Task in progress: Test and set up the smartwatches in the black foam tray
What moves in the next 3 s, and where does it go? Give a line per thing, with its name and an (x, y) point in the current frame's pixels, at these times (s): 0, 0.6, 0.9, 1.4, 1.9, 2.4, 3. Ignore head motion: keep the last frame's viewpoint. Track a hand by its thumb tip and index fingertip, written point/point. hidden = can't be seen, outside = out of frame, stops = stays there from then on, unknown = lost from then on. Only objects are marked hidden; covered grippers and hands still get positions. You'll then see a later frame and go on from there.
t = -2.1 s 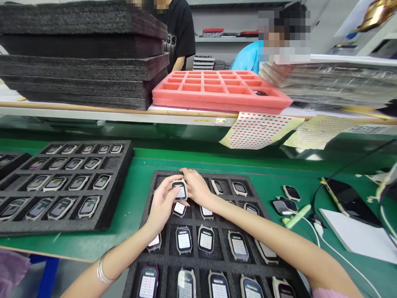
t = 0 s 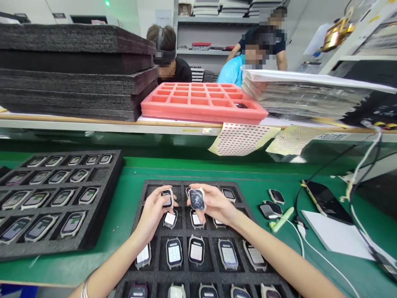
left hand: (171, 193)/(172, 186) (173, 194)/(172, 186) (176, 192)/(176, 187) (174, 196)/(176, 189) (171, 199)/(173, 191) (172, 204)/(175, 193) (175, 207)/(177, 194)
right hand: (204, 197)/(189, 185) (205, 201)/(188, 187) (208, 193)/(195, 182) (202, 199)/(186, 187) (196, 193)/(186, 188) (193, 200)/(185, 187) (192, 199)/(186, 190)

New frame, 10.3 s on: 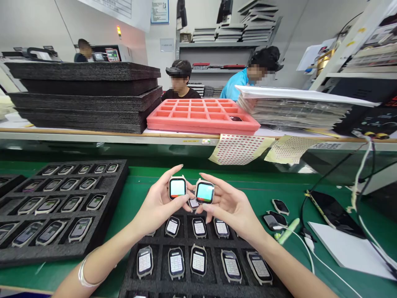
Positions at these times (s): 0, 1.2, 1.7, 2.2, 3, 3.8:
silver smartwatch: (177, 187) (156, 203) stops
silver smartwatch: (194, 202) (194, 204) (197, 206) (194, 187) (183, 187) (185, 191)
silver smartwatch: hidden (209, 205) (210, 205) (220, 182) (211, 194) (225, 204)
left hand: (190, 194)/(184, 165) (192, 206)/(194, 200) (201, 207)/(198, 201) (198, 192)/(197, 184) (191, 197)/(192, 184) (190, 186)/(194, 178)
right hand: (205, 205)/(202, 174) (213, 214)/(204, 199) (211, 217)/(204, 200) (221, 185)/(210, 177) (214, 189)/(205, 174) (232, 197)/(219, 185)

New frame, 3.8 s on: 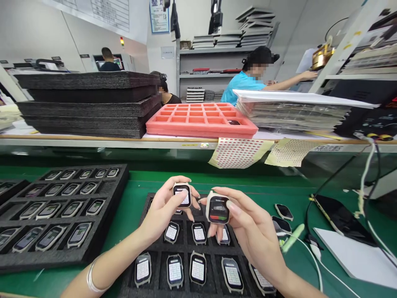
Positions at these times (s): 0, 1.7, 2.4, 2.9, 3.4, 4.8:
silver smartwatch: (218, 209) hidden (222, 197) (212, 200) (211, 200) (207, 200)

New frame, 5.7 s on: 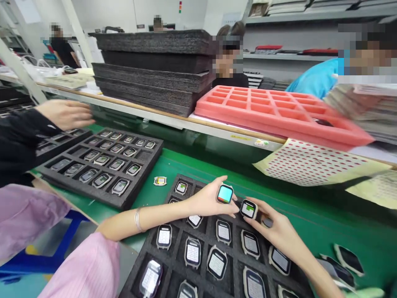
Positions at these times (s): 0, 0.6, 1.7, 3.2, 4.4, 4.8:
silver smartwatch: (225, 194) (226, 200) (225, 201) (217, 201) hidden hidden
silver smartwatch: (249, 209) (255, 215) (259, 212) stops
silver smartwatch with yellow tag: (160, 180) (160, 180) (160, 180) (209, 189) (225, 210) (224, 209)
left hand: (240, 210)/(230, 175) (239, 216)/(235, 191) (232, 212)/(231, 187) (203, 178)/(217, 189) (218, 202)/(229, 214) (218, 203)/(227, 212)
right hand: (245, 213)/(245, 197) (248, 220)/(245, 200) (278, 214)/(272, 206) (250, 204)/(243, 190) (224, 204)/(215, 197) (221, 209)/(214, 195)

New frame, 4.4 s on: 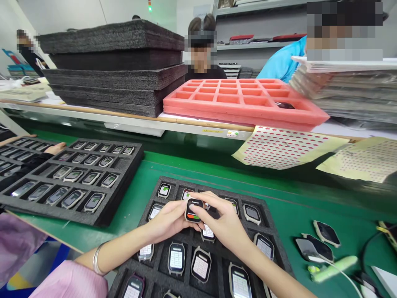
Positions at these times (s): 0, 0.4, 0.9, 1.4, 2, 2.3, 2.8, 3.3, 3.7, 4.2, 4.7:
right hand: (194, 203)/(187, 195) (193, 208)/(186, 194) (190, 213)/(186, 191) (192, 214)/(186, 191) (192, 212)/(185, 193) (192, 210)/(185, 195) (190, 210)/(186, 197) (191, 211)/(186, 196) (195, 208)/(187, 198) (192, 210)/(187, 197) (190, 211)/(185, 197)

